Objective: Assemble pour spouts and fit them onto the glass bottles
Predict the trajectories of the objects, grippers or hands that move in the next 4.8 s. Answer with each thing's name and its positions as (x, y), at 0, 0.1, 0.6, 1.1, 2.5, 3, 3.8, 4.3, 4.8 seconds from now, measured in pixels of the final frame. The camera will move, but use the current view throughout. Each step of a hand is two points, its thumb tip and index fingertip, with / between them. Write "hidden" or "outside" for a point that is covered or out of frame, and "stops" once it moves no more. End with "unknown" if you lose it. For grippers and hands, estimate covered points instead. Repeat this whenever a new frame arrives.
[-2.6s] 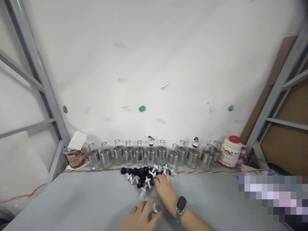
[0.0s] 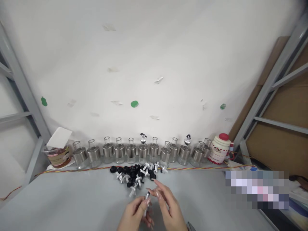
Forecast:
silver metal spout body: (146, 201) (147, 198) (144, 200) (139, 190) (141, 197) (142, 196) stops
black rubber stopper: (153, 175) (153, 175) (156, 180) (145, 195) (143, 201) (142, 200) (145, 201) (146, 201) (148, 202)
small black spout tip: (148, 193) (149, 190) (142, 192) hidden hidden hidden hidden hidden hidden
left hand: (150, 199)/(153, 204) (149, 197)/(151, 201) (147, 196)/(147, 195) (136, 184)/(138, 179) (150, 204)/(149, 195) (145, 198)/(148, 196) (142, 193)/(149, 194) unknown
right hand: (160, 193)/(155, 180) (159, 185)/(155, 174) (156, 180)/(154, 177) (150, 201)/(147, 194) (160, 185)/(156, 180) (152, 197)/(154, 209) (145, 203)/(148, 205) (148, 193)/(146, 205) (149, 191)/(148, 204)

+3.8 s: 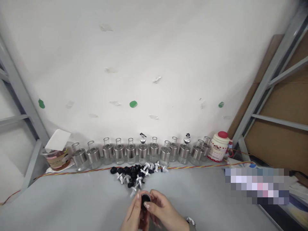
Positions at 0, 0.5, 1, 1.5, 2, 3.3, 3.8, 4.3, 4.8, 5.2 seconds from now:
black rubber stopper: (146, 201) (147, 201) (148, 201) (150, 201) (149, 196) (150, 199) (152, 194) (148, 197) stops
right hand: (146, 203)/(149, 204) (149, 193)/(147, 204) (150, 191)/(149, 204) (150, 208)/(154, 206) (153, 201)/(151, 201) (153, 203)/(151, 204) (153, 199)/(152, 203) (148, 201)/(146, 199) (149, 200)/(144, 198) (148, 202)/(147, 207)

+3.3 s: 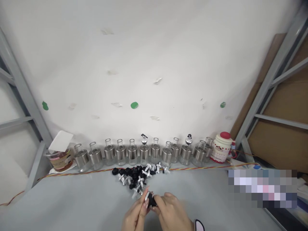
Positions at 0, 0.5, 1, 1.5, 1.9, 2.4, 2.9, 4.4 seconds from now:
silver metal spout body: (147, 198) (145, 192) (145, 193) (145, 195) (147, 195) (150, 199) (147, 196) hidden
left hand: (147, 202)/(149, 191) (141, 195)/(144, 184) (143, 200)/(144, 185) (142, 204)/(145, 186) (144, 205)/(147, 188) (147, 207)/(150, 191) (154, 210)/(148, 186) (146, 203)/(153, 195)
right hand: (155, 205)/(153, 206) (155, 200)/(154, 205) (150, 203)/(148, 200) (151, 202)/(146, 200) (150, 203)/(149, 209) (153, 208)/(152, 211) (154, 209)/(151, 214) (151, 200)/(144, 204)

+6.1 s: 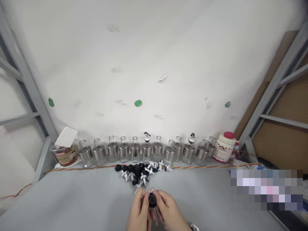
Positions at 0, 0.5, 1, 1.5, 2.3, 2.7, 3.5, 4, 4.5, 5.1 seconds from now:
silver metal spout body: (152, 194) (158, 190) (157, 200) (152, 199) (146, 196) (149, 195) (149, 193) (146, 192) (150, 205) (148, 201)
black rubber stopper: (152, 200) (161, 187) (162, 205) (156, 204) (144, 202) hidden hidden hidden (148, 210) (144, 205)
small black spout tip: hidden (152, 195) (149, 190) (151, 191) (151, 189) (151, 189) (150, 185) hidden hidden hidden
black L-shaped spout lid: hidden hidden hidden hidden hidden (160, 172) (158, 185) (160, 190) (156, 198) (155, 198)
left hand: (150, 191)/(151, 202) (149, 187)/(150, 204) (156, 206)/(158, 206) (153, 198)/(154, 210) (150, 185)/(151, 189) (155, 192)/(154, 193) (151, 188)/(150, 192) (147, 183)/(146, 188) (153, 189)/(152, 199) (159, 200)/(151, 204)
right hand: (153, 190)/(156, 206) (159, 183)/(161, 199) (161, 194)/(155, 198) (157, 194)/(158, 207) (158, 171)/(152, 170) (161, 176)/(161, 176) (162, 183)/(167, 184) (164, 184)/(168, 183) (162, 190)/(165, 188) (161, 190)/(165, 188)

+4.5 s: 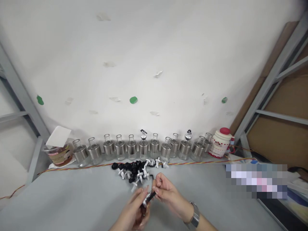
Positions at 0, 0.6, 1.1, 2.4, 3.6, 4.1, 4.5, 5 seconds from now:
silver metal spout body: (145, 203) (143, 200) (142, 202) (145, 204) (143, 205) (141, 201) (145, 207) (140, 207)
black rubber stopper: (143, 209) (140, 203) (139, 206) (141, 208) (140, 209) (139, 204) (138, 207) (138, 211)
left hand: (148, 187)/(148, 197) (154, 198)/(146, 202) (153, 198)/(147, 205) (146, 187)/(150, 201) (144, 185)/(148, 202) (150, 194)/(148, 203) (149, 192)/(149, 204) (146, 190)/(146, 203)
right hand: (157, 188)/(161, 186) (156, 188)/(161, 186) (156, 187)/(161, 187) (152, 187)/(151, 183) (155, 185)/(154, 192) (153, 187)/(153, 193) (154, 188)/(153, 194) (153, 193)/(151, 201)

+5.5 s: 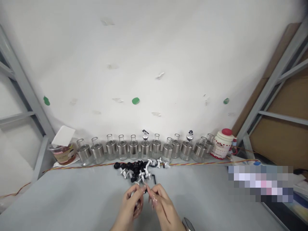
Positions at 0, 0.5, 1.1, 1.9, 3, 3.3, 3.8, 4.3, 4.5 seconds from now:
silver metal spout body: (138, 202) (134, 199) (137, 198) (146, 191) (169, 137) stops
black rubber stopper: hidden hidden (135, 203) (144, 195) hidden hidden hidden hidden hidden
black L-shaped spout lid: (145, 191) (142, 186) (143, 186) (151, 184) (170, 132) stops
left hand: (145, 185)/(141, 199) (141, 180)/(137, 199) (141, 180)/(141, 197) (140, 178)/(151, 202) (146, 182)/(150, 192) (147, 182)/(150, 192) (147, 183)/(150, 194) stops
right hand: (155, 198)/(143, 199) (152, 194)/(146, 209) (157, 180)/(147, 184) (152, 186)/(149, 184) (170, 132)/(169, 134) (169, 133)/(168, 135) (168, 136)/(171, 129) (169, 137)/(166, 137) (169, 137)/(166, 137)

